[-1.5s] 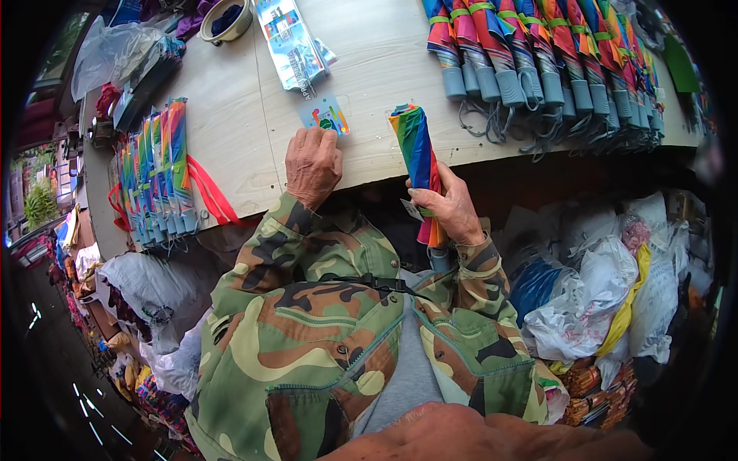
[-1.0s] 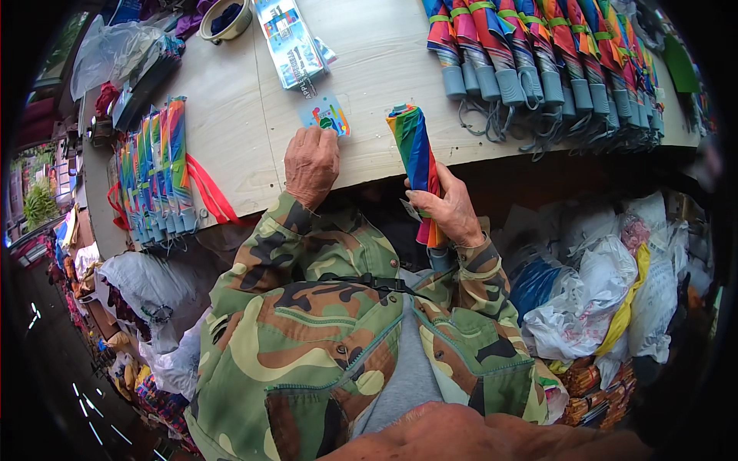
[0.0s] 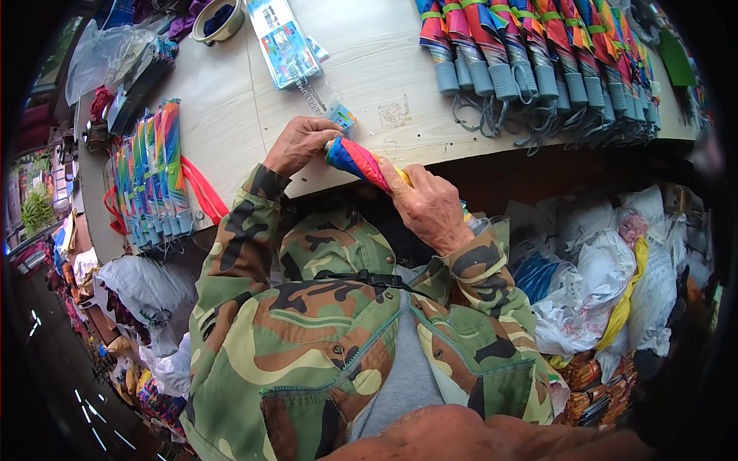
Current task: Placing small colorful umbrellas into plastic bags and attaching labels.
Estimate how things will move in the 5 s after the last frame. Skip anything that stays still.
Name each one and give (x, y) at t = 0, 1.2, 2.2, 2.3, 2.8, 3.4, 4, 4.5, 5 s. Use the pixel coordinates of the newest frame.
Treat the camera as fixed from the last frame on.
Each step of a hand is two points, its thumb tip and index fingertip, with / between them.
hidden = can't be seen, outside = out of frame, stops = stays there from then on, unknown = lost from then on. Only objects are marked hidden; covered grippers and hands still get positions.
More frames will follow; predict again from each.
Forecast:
folded rainbow umbrella: (398, 182) (381, 193) (390, 208) (396, 208) (384, 193) (368, 185) (369, 182) (355, 183) (360, 181)
clear printed plastic sleeve: (309, 92) (300, 88) (331, 90) (334, 91) (338, 81) (312, 93) (307, 93) (292, 97) (302, 90)
left hand: (338, 133)/(344, 136) (326, 124)/(354, 117) (340, 173)/(374, 150) (347, 151)/(391, 115) (368, 171)/(393, 149) (357, 129)/(363, 134) (372, 157)/(363, 136) (320, 116)/(331, 117) (346, 133)/(361, 139)
right hand: (397, 192)/(383, 158) (377, 208)/(377, 166) (392, 206)/(376, 199) (393, 202)/(376, 194) (390, 187)/(371, 175) (384, 181)/(388, 164) (393, 172)/(392, 180) (359, 198)/(368, 174) (352, 201)/(378, 164)

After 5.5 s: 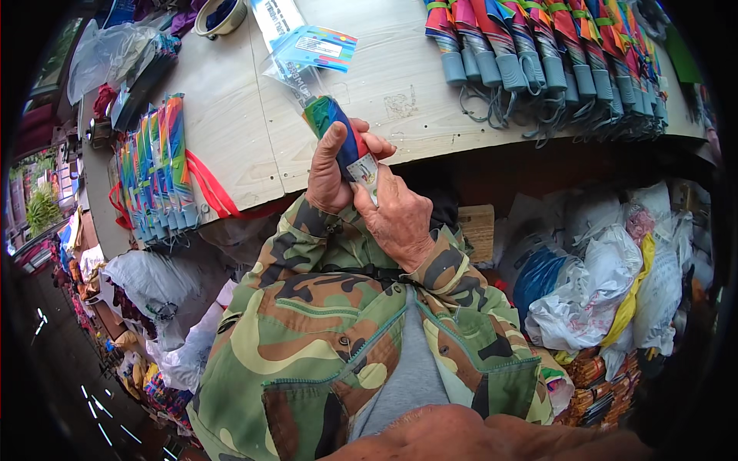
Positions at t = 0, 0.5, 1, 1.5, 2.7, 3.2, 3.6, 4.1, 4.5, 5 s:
folded rainbow umbrella: (364, 173) (334, 160) (302, 118) (234, 143) (180, 155) (179, 140) (187, 143) stops
clear printed plastic sleeve: (300, 83) (272, 83) (285, 99) (219, 131) (177, 143) (179, 127) (186, 133) stops
folded rainbow umbrella: (467, 15) (467, 15) (467, 15) (467, 15) (467, 15) (467, 15) (482, 8) (383, 110) (425, 146) (430, 141)
red fabric ribbon: (210, 186) (210, 186) (210, 186) (210, 186) (239, 158) stops
left hand: (331, 125)/(363, 126) (321, 114)/(338, 116) (359, 140)/(376, 134) (284, 141)/(295, 144) (193, 157)/(183, 181) (227, 142)/(213, 145) (373, 113)/(360, 103) (406, 153)/(405, 149) (410, 180)/(410, 170) (421, 206)/(400, 176)
right hand: (354, 189)/(377, 168) (350, 210)/(370, 158) (355, 187)/(374, 158) (311, 210)/(327, 177) (240, 185)/(239, 144) (500, 56)/(513, 39) (510, 66)/(532, 46) (459, 95)/(457, 82) (474, 69)/(433, 41) (411, 87)/(417, 83)

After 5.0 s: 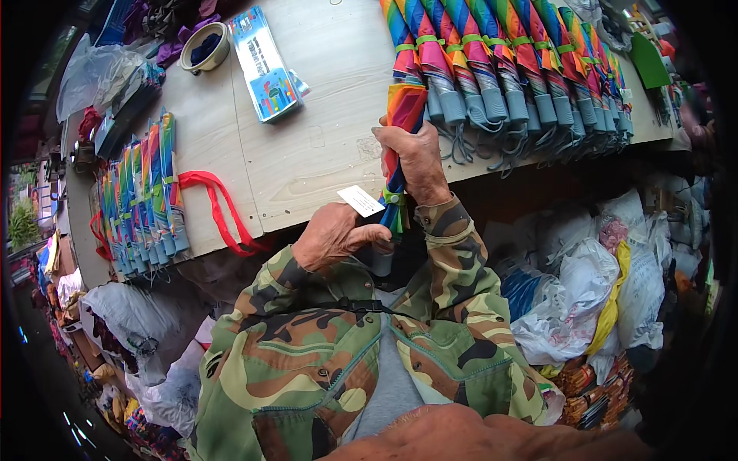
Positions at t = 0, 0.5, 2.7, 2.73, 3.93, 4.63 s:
folded rainbow umbrella: (397, 179) (351, 193) (374, 202) (374, 203) (374, 212) (366, 224)
clear printed plastic sleeve: hidden (259, 62) (287, 122) (287, 122) (287, 120) (280, 115)
left hand: (391, 240)/(370, 213) (333, 124)/(323, 134) (317, 175)/(317, 168) (315, 173)/(316, 167) (306, 159)/(291, 155) (310, 175)/(338, 154)
right hand: (379, 129)/(384, 124) (337, 206)/(341, 197) (380, 219)/(374, 174) (382, 219)/(374, 176) (381, 219)/(366, 190) (365, 233)/(355, 226)

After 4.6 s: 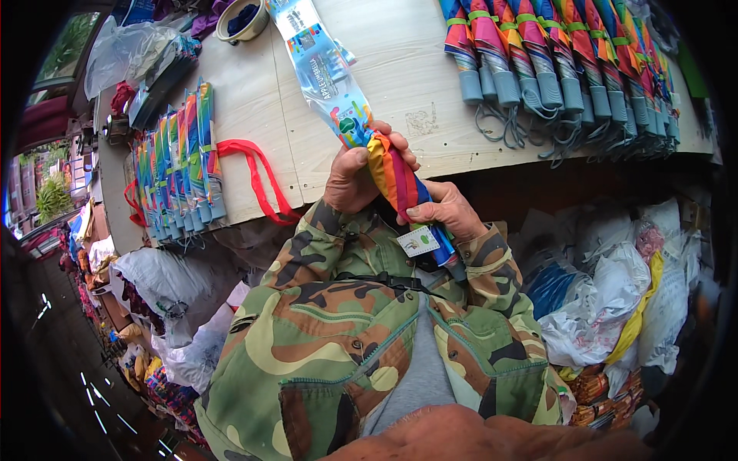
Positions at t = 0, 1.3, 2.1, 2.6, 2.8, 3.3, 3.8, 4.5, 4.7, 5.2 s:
folded rainbow umbrella: (413, 202) (379, 179) (385, 183) (367, 167) (359, 164) (326, 120) (281, 136) (207, 152) (210, 150) (219, 148)
clear printed plastic sleeve: (326, 83) (325, 94) (333, 101) (321, 84) (315, 86) (312, 103) (274, 126) (206, 139) (210, 137) (217, 138)
left hand: (357, 148)/(388, 127) (377, 137)/(380, 139) (391, 164)/(385, 149) (367, 140)/(378, 136) (358, 137)/(371, 132) (373, 154)/(387, 147) (309, 142)/(326, 143) (212, 166)/(198, 171) (222, 157)/(207, 157) (347, 152)/(334, 135)
right hand: (410, 211)/(400, 202) (385, 183)/(391, 165) (387, 189)/(394, 170) (366, 177)/(376, 160) (352, 176)/(374, 160) (360, 199)/(386, 166) (322, 223)/(351, 156) (386, 189)/(402, 158) (540, 105)/(564, 96) (609, 87)/(615, 79)

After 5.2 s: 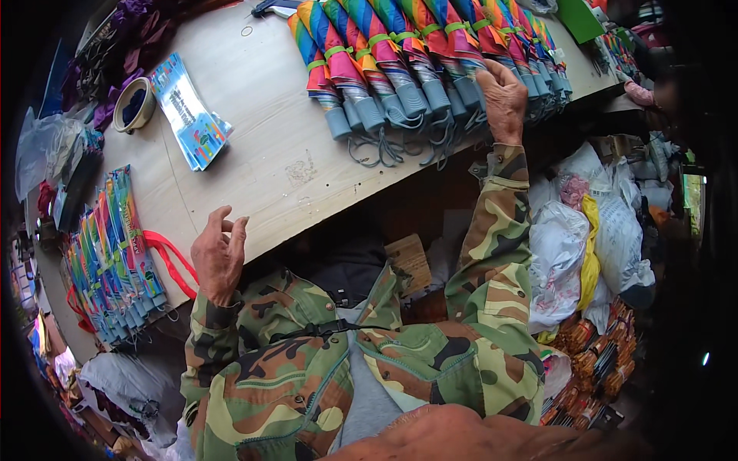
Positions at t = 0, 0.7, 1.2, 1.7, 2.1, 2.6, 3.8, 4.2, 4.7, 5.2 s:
folded rainbow umbrella: (459, 37) (291, 200) (325, 209) (326, 225) (298, 230) (315, 226) (317, 228) (315, 233) (324, 236) (317, 242)
clear printed plastic sleeve: (184, 109) (184, 109) (184, 109) (184, 109) (184, 109) (182, 112) (221, 162) stops
left hand: (242, 221)/(227, 208) (307, 221)/(298, 212) (333, 248)/(319, 233) (299, 235)/(272, 188) (242, 170)/(245, 179) (212, 159)/(208, 148) (259, 200)/(260, 204) (257, 198)/(262, 205) (258, 202)/(261, 205) (250, 199)/(252, 203)
right hand: (474, 71)/(481, 61) (337, 154)/(336, 132) (330, 122)/(320, 102) (298, 226)/(295, 213) (298, 236)/(302, 215) (306, 231)/(313, 219) (326, 238)/(316, 197) (328, 242)/(310, 209) (335, 240)/(308, 217) (327, 245)/(298, 226)

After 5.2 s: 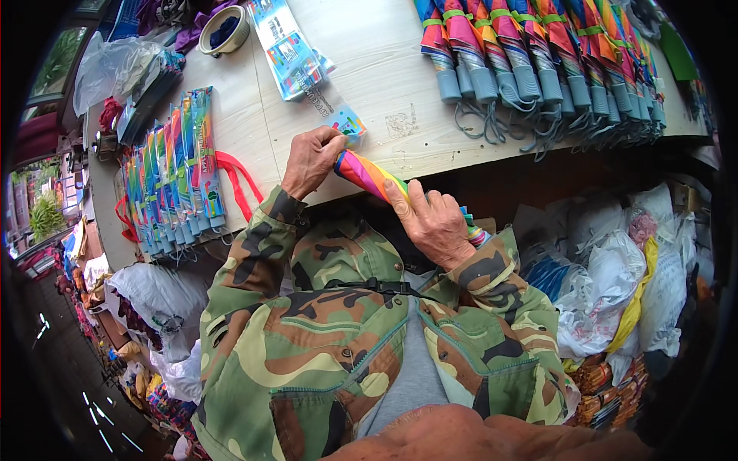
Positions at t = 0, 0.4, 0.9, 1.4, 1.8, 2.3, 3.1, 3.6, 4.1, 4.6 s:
folded rainbow umbrella: (409, 198) (414, 197) (403, 196) (400, 200) (399, 203) (404, 203) (376, 202) (356, 212) (337, 235) (339, 229)
clear printed plastic sleeve: (318, 98) (321, 99) (329, 92) (342, 84) (345, 90) (332, 97) (280, 113) (231, 174) (214, 196) (234, 203)
left hand: (344, 139)/(344, 144) (348, 147)/(347, 147) (347, 133)/(329, 128) (345, 127)/(365, 125) (340, 132)/(369, 132) (341, 134)/(394, 141) (293, 140)/(344, 128) (271, 175)/(303, 144) (287, 188)/(304, 187) (318, 203)/(327, 200)
right hand: (413, 204)/(390, 177) (418, 203)/(397, 173) (412, 206)/(399, 175) (405, 214)/(399, 175) (397, 219)/(396, 179) (401, 210)/(390, 194) (378, 207)/(372, 172) (352, 207)/(343, 203) (344, 198)/(331, 203) (338, 218)/(333, 203)

